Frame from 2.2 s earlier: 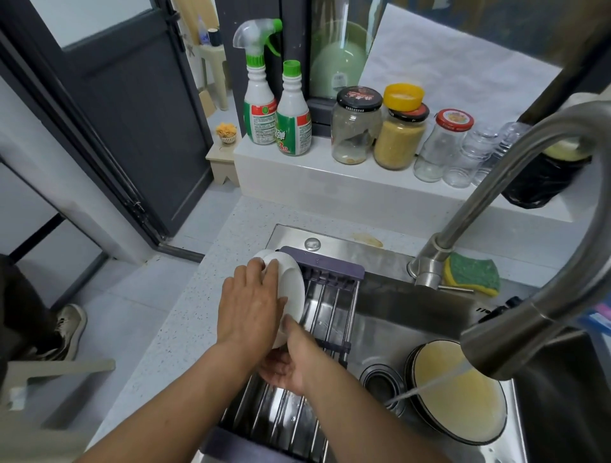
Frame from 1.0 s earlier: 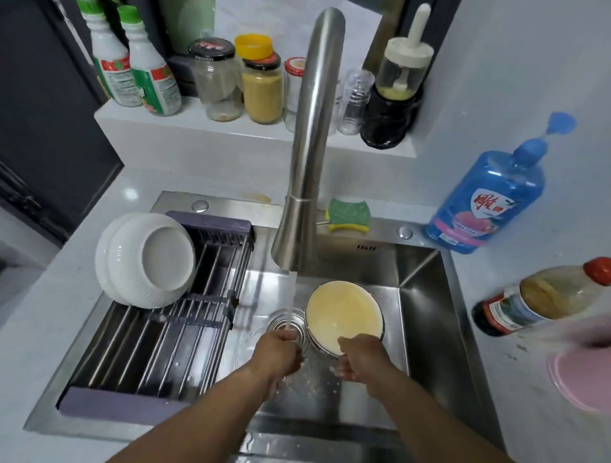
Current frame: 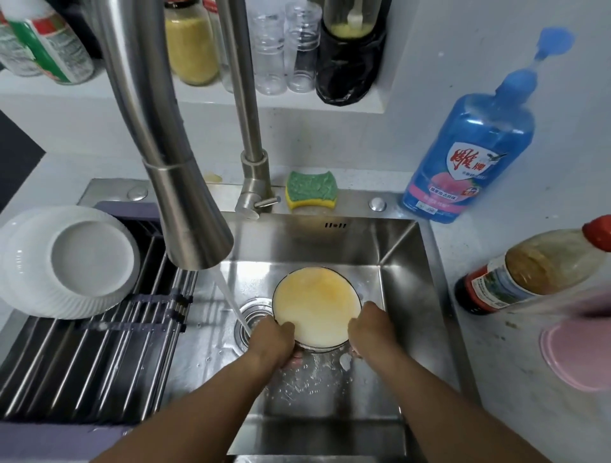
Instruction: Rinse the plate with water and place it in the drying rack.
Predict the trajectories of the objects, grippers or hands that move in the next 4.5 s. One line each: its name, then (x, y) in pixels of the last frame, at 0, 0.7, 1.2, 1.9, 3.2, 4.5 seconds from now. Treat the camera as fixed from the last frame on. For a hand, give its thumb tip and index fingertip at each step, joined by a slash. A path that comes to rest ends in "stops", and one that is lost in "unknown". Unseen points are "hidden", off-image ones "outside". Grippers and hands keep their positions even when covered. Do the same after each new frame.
white plate with dark rim: (317, 306) (263, 339) (213, 308) (208, 309) (193, 323) (204, 305)
left hand: (288, 325)/(291, 335) (236, 377)/(247, 365) (172, 344)/(175, 303) (154, 322)/(152, 292) (205, 343)/(211, 307) (153, 320)/(185, 302)
right hand: (359, 322)/(360, 316) (323, 332)/(314, 331) (264, 318)/(258, 318) (262, 319)/(259, 320) (187, 266)/(218, 261) (241, 259)/(249, 279)

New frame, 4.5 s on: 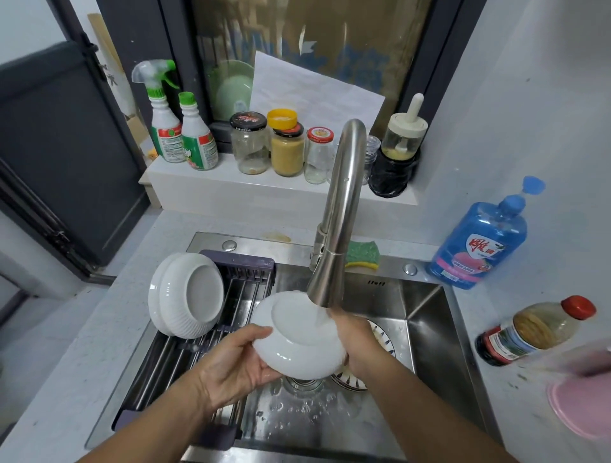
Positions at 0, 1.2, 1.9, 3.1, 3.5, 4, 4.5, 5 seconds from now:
white plate with dark rim: (300, 334) (317, 333) (308, 333) (301, 330) (307, 325) (302, 319) (317, 329) (325, 344)
left hand: (281, 339)/(288, 330) (289, 311)/(314, 329) (261, 323)/(287, 333) (277, 329)/(286, 333) (286, 334)/(287, 335) (286, 337)/(283, 326) (278, 317)/(310, 329) (288, 315)/(316, 339)
right hand: (322, 304)/(322, 319) (330, 298)/(330, 308) (324, 307)/(326, 321) (317, 354)/(316, 357) (349, 327)/(347, 321) (337, 322)/(343, 321) (287, 342)/(275, 318) (301, 331)/(299, 314)

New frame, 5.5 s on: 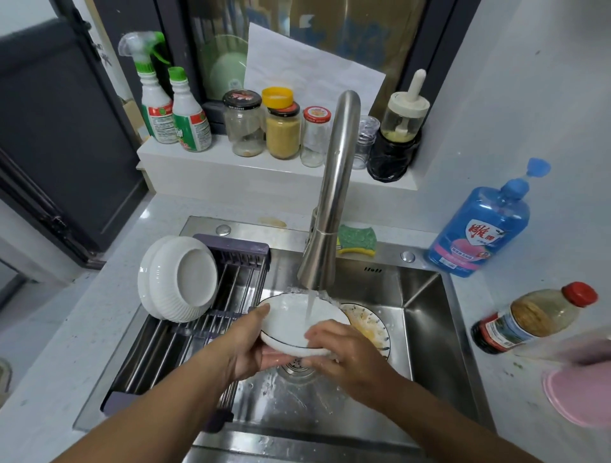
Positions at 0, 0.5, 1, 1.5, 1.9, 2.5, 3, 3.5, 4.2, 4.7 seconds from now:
white plate with dark rim: (303, 324) (294, 315) (289, 305) (271, 306) (217, 274) (202, 284) (197, 279) (191, 278) (197, 280) (197, 280)
white plate with blue petal pattern: (365, 330) (365, 330) (365, 330) (365, 330) (365, 330) (365, 330) (365, 330) (365, 330) (365, 330) (351, 338)
left hand: (270, 303)/(282, 324) (268, 294)/(276, 301) (268, 312)/(276, 321) (269, 307)/(250, 276) (219, 266)/(200, 230) (202, 265)/(183, 243) (197, 257)/(193, 233) (210, 266)/(202, 234) (299, 315)/(312, 322) (321, 349)/(327, 350)
right hand: (304, 355)/(305, 348) (297, 286)/(300, 289) (315, 281)/(310, 292) (287, 316)/(281, 324) (216, 300)/(204, 312) (197, 306)/(186, 318) (202, 303)/(197, 305) (221, 305)/(219, 308) (312, 323)/(298, 326) (364, 350)/(364, 352)

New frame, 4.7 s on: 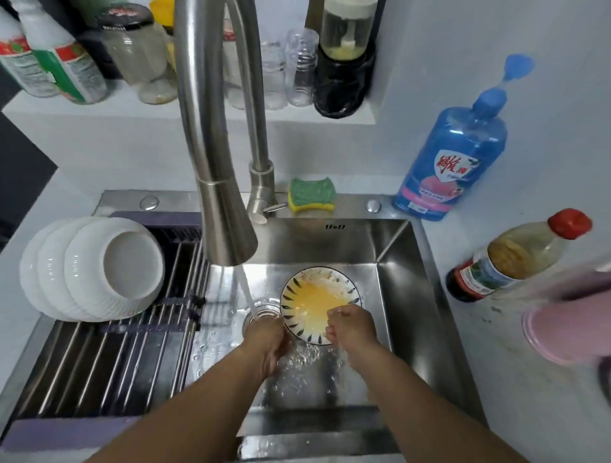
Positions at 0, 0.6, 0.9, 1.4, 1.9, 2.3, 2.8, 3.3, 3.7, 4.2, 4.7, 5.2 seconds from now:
white plate with blue petal pattern: (320, 305) (320, 307) (321, 304) (291, 320) (251, 310) (266, 312) (263, 297) (242, 300) (240, 313) (227, 282) (230, 302) (249, 301)
left hand: (283, 324)/(290, 324) (300, 321)/(283, 315) (292, 319)/(286, 309) (262, 351)/(255, 330) (205, 346)/(199, 313) (217, 350)/(226, 321) (241, 345)/(258, 314) (248, 339)/(251, 310) (235, 318)/(238, 290) (207, 281)/(222, 280) (199, 307)/(215, 311) (221, 257)/(218, 265)
right hand: (331, 318)/(330, 321) (354, 311)/(362, 308) (361, 309)/(362, 305) (338, 313)/(339, 314) (295, 313)/(290, 314) (314, 310)/(299, 310) (280, 264)/(280, 293) (211, 260)/(228, 261) (195, 252)/(209, 238) (262, 259)/(256, 274) (232, 268)/(240, 268) (241, 286)/(257, 292)

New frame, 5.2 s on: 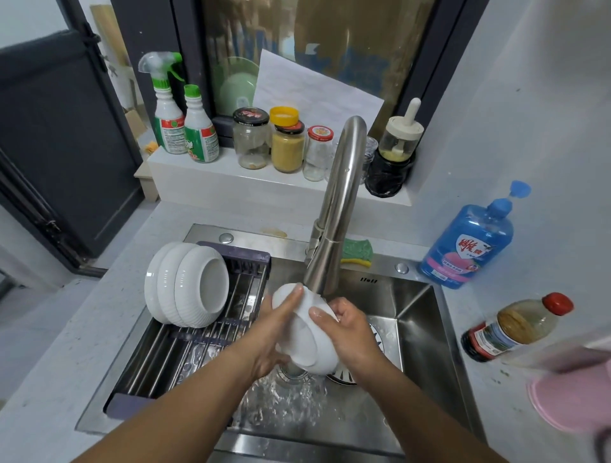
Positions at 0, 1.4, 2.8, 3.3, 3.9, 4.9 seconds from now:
white plate with blue petal pattern: (305, 327) (298, 324) (281, 303) (301, 317) (300, 332) (298, 315)
left hand: (304, 288)/(288, 294) (262, 298)/(288, 309) (266, 328)/(261, 301) (296, 370)/(296, 315) (303, 360)/(305, 323) (276, 317)/(290, 318)
right hand: (311, 312)/(321, 319) (292, 352)/(281, 336) (302, 317)/(302, 319) (335, 316)/(327, 322) (322, 294)/(310, 304) (322, 290)/(312, 297)

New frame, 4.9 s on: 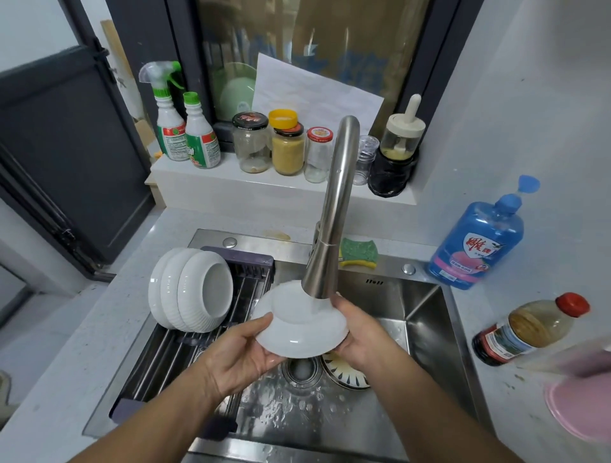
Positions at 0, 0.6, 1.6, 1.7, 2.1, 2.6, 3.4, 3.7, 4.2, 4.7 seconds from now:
white plate with blue petal pattern: (299, 319) (308, 328) (273, 303) (261, 295) (224, 289) (219, 294) (206, 291) stops
white plate with blue petal pattern: (349, 361) (349, 361) (349, 361) (349, 361) (349, 361) (349, 361) (349, 361) (349, 361) (349, 361) (355, 348)
left hand: (276, 322)/(291, 322) (288, 285)/(302, 301) (270, 300)/(267, 284) (259, 288)/(256, 269) (221, 274)/(209, 241) (215, 276)/(208, 252) (221, 280)/(221, 252) (262, 285)/(270, 281) (308, 346)/(319, 344) (321, 357)/(322, 363)
right hand: (323, 293)/(313, 300) (303, 328)/(311, 315) (279, 328)/(266, 340) (266, 319)/(254, 330) (221, 308)/(210, 323) (213, 310)/(202, 326) (238, 314)/(224, 319) (277, 291)/(256, 290) (328, 338)/(324, 341) (374, 358)/(381, 364)

